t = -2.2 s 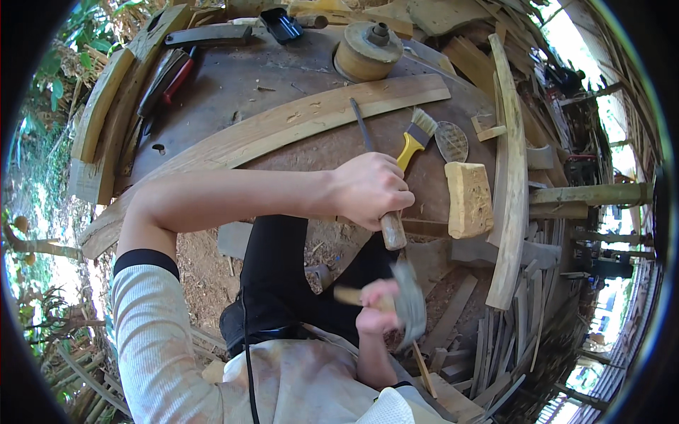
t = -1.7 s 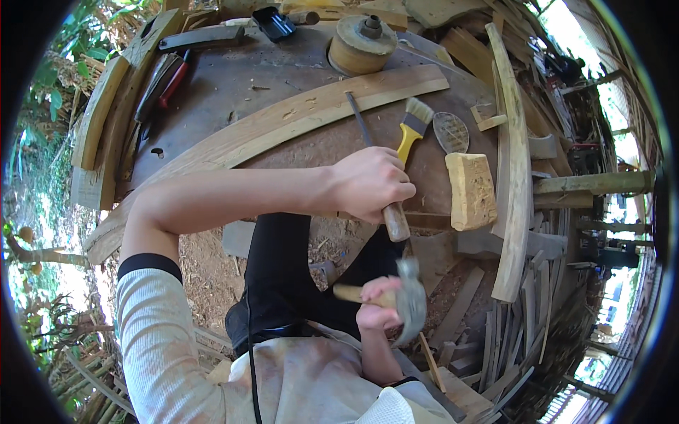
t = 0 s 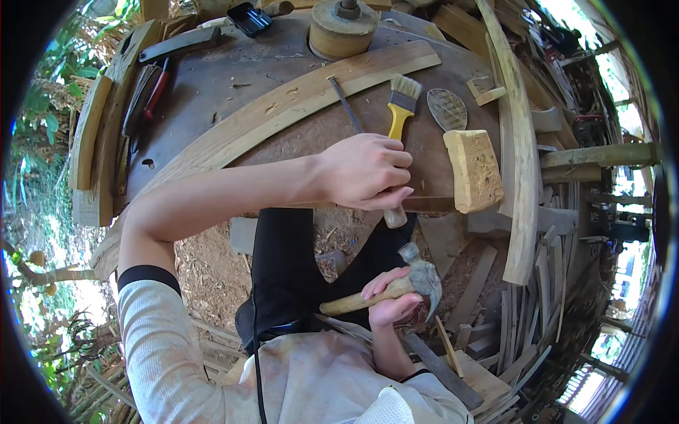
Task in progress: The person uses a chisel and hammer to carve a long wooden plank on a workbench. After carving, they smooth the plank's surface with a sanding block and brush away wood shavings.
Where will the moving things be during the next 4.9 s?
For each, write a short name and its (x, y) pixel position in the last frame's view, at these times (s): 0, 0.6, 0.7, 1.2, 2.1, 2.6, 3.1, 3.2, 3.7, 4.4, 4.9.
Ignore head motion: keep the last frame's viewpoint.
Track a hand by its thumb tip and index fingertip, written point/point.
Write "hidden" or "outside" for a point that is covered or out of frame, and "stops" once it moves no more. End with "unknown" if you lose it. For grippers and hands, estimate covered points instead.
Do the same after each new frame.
wood-handled chisel: (367, 151) (367, 150) (365, 149) (358, 151) (362, 150) (361, 151) (347, 114) (301, 40) (291, 19) (301, 153) (302, 153)
claw hammer: (393, 289) (379, 282) (377, 280) (394, 291) (385, 286) (381, 282) (393, 280) (388, 279) (386, 279) (379, 278) (368, 290)
left hand: (407, 199)/(382, 184) (397, 188)/(417, 172) (398, 190)/(417, 174) (392, 197)/(375, 187) (398, 187)/(381, 182) (400, 186)/(380, 182) (385, 114)/(364, 112) (343, 37)/(323, 48) outside/(281, 7) (333, 169)/(307, 174) (334, 168)/(309, 178)
right hand: (422, 303)/(393, 271) (425, 292)/(396, 260) (421, 290)/(393, 259) (436, 310)/(407, 272) (417, 295)/(383, 261) (417, 296)/(385, 267) (430, 278)/(402, 256) (426, 274)/(398, 253) (424, 267)/(391, 252) (415, 265)/(385, 249) (378, 313)/(351, 267)

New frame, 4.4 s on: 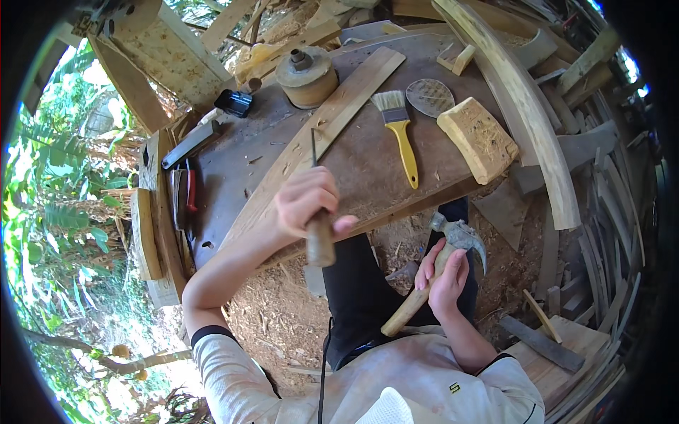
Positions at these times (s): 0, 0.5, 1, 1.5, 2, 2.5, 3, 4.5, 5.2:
wood-handled chisel: (317, 196) (311, 198) (306, 199) (301, 194) (306, 190) (314, 187) (319, 180) (309, 191) (251, 161)
claw hammer: (435, 275) (419, 288) (395, 314) (333, 320) (341, 326) (339, 319) (338, 296) (441, 290) (445, 282)
left hand: (348, 199)/(329, 211) (348, 197)/(332, 213) (341, 190)/(328, 208) (334, 177)/(322, 199) (336, 173)/(325, 193) (340, 173)/(328, 192) (347, 172)/(333, 190) (340, 171)/(319, 176) (275, 148)/(266, 122)
right hand: (462, 251)/(433, 247) (430, 305)/(402, 273) (368, 335)/(365, 293) (328, 331)/(320, 292) (332, 329)/(321, 294) (328, 325)/(318, 289) (334, 319)/(326, 279) (429, 292)/(431, 275) (441, 269)/(434, 255)

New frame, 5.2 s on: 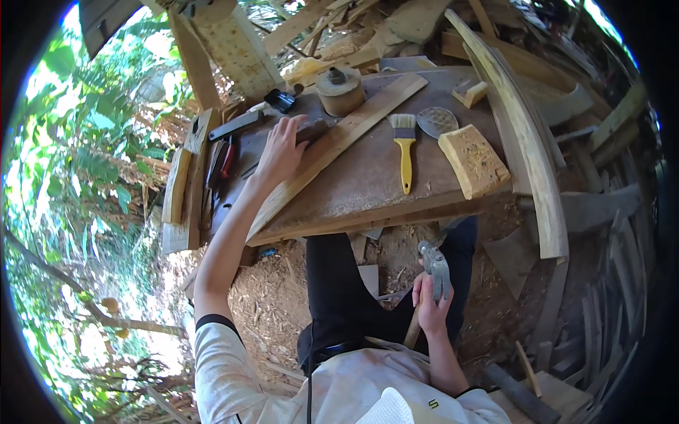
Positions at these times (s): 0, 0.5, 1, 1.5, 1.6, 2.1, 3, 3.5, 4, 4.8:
claw hammer: (428, 290) (392, 246) (267, 185) (249, 167) (241, 176) (245, 179) stops
long wooden plank: (306, 164) (306, 164) (306, 164) (306, 164) (306, 164) (306, 164) (306, 164) (306, 182) (341, 145) (365, 161)
round sanding disc: (437, 122) (437, 122) (437, 122) (437, 122) (437, 122) (437, 122) (386, 149) (387, 148) (423, 141) (487, 107)
left hand: (309, 142)/(306, 119) (380, 291)/(373, 267) (264, 219)/(247, 205) (249, 196)/(235, 189) (244, 201)/(231, 195) (240, 208)/(226, 198) (208, 280)/(213, 279) (211, 273)/(218, 261) (199, 272)/(205, 259) (238, 221)/(248, 212)
right hand: (425, 276)/(422, 263) (396, 244)/(390, 215) (364, 259)/(357, 258) (368, 258)/(366, 256) (373, 253)/(371, 245) (433, 152)/(435, 138) (383, 156)/(384, 146) (388, 153)/(385, 143) (433, 156)/(428, 140) (477, 121)/(472, 106)

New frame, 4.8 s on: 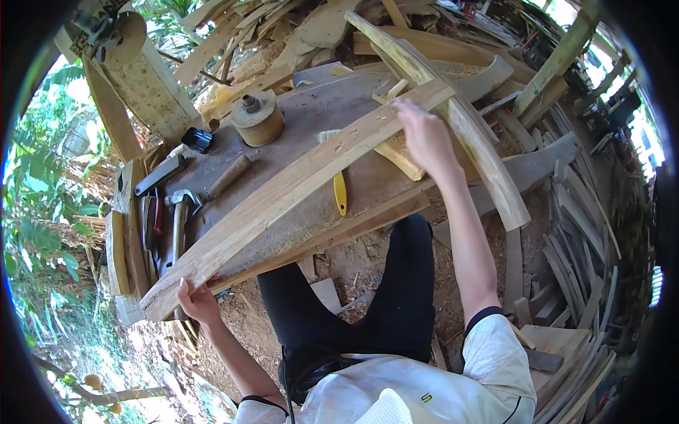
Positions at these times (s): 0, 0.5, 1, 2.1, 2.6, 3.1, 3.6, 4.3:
long wooden plank: (289, 189) (286, 188) (285, 187) (272, 192) (263, 201) (266, 196) (274, 191) (286, 186)
round sanding disc: (405, 105) (383, 115) (366, 129) (345, 136) (228, 222) (217, 230) (350, 130) (376, 129)
left hand: (180, 281)/(187, 268) (172, 287)/(177, 274) (172, 280)/(178, 267) (177, 281)/(183, 264) (177, 283)/(185, 265) (174, 291)/(180, 274) (172, 288)/(174, 270) (159, 293)/(160, 277)
right hand: (397, 121)/(389, 107) (385, 123)/(376, 110) (376, 142)/(365, 131) (331, 156)/(327, 138) (238, 248)/(224, 224) (228, 251)/(216, 233) (355, 134)/(346, 122) (368, 142)/(361, 128)

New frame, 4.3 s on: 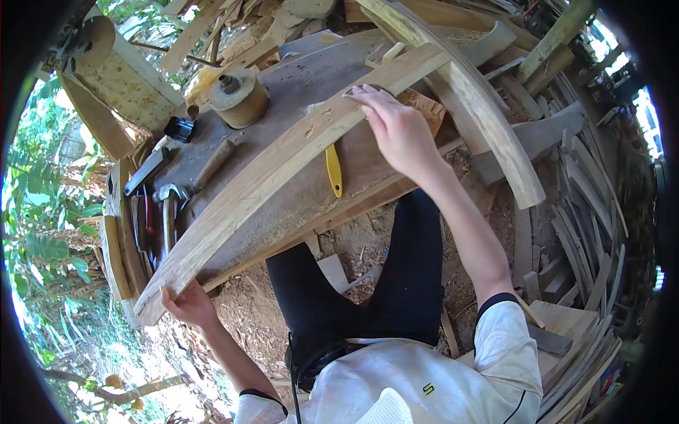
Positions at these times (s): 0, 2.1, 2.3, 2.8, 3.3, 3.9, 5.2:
long wooden plank: (274, 169) (278, 188) (263, 205) (251, 228) (251, 228) (249, 236) (280, 196)
round sanding disc: (370, 96) (407, 65) (404, 79) (405, 73) (401, 71) (397, 70) (420, 71)
left hand: (158, 293)/(158, 276) (172, 314)/(159, 293) (156, 332)/(146, 307) (173, 320)/(156, 293) (192, 308)/(204, 281) (191, 319)/(217, 297) (203, 275)/(221, 267)
right hand: (362, 112)/(354, 97) (387, 76)/(384, 71) (390, 78)/(388, 70) (393, 70)/(390, 67) (389, 69)/(387, 65) (388, 69)/(387, 64) (406, 79)/(402, 68)

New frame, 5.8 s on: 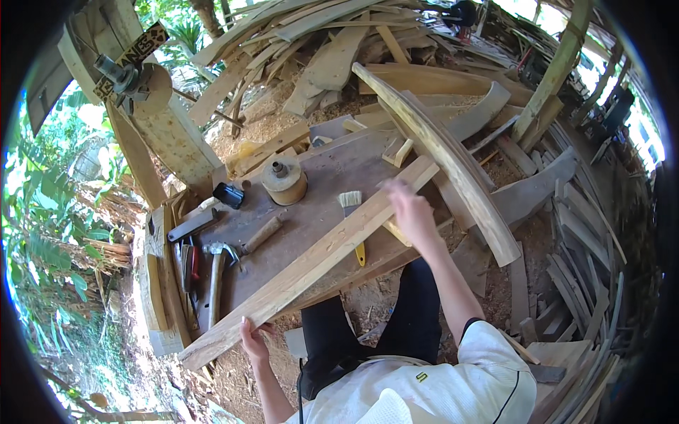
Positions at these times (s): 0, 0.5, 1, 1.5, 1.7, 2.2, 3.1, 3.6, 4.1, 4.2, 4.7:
long wooden plank: (316, 261) (316, 264) (312, 271) (318, 268) (318, 270) (311, 277) (305, 285) (308, 287) (308, 285) (313, 285) (325, 278)
round sanding disc: (395, 189) (308, 260) (328, 251) (390, 194) (353, 232) (268, 304) (225, 347) (232, 337) (252, 300) (285, 292) (305, 288)
left hand: (242, 319)/(254, 312) (243, 322)/(257, 313) (247, 324)/(261, 315) (248, 323)/(259, 314) (245, 325)/(257, 315) (245, 329)/(255, 317) (255, 324)/(256, 325) (257, 329)/(253, 328) (262, 327)/(255, 323) (266, 330)/(259, 327) (260, 335)/(254, 329)
right hand: (395, 201)/(388, 193) (317, 270)/(302, 256) (335, 264)/(321, 251) (384, 212)/(377, 198) (368, 232)/(358, 218) (282, 312)/(263, 300) (233, 365)/(215, 353) (237, 359)/(220, 345) (265, 318)/(249, 308) (298, 302)/(277, 294) (322, 292)/(302, 280)

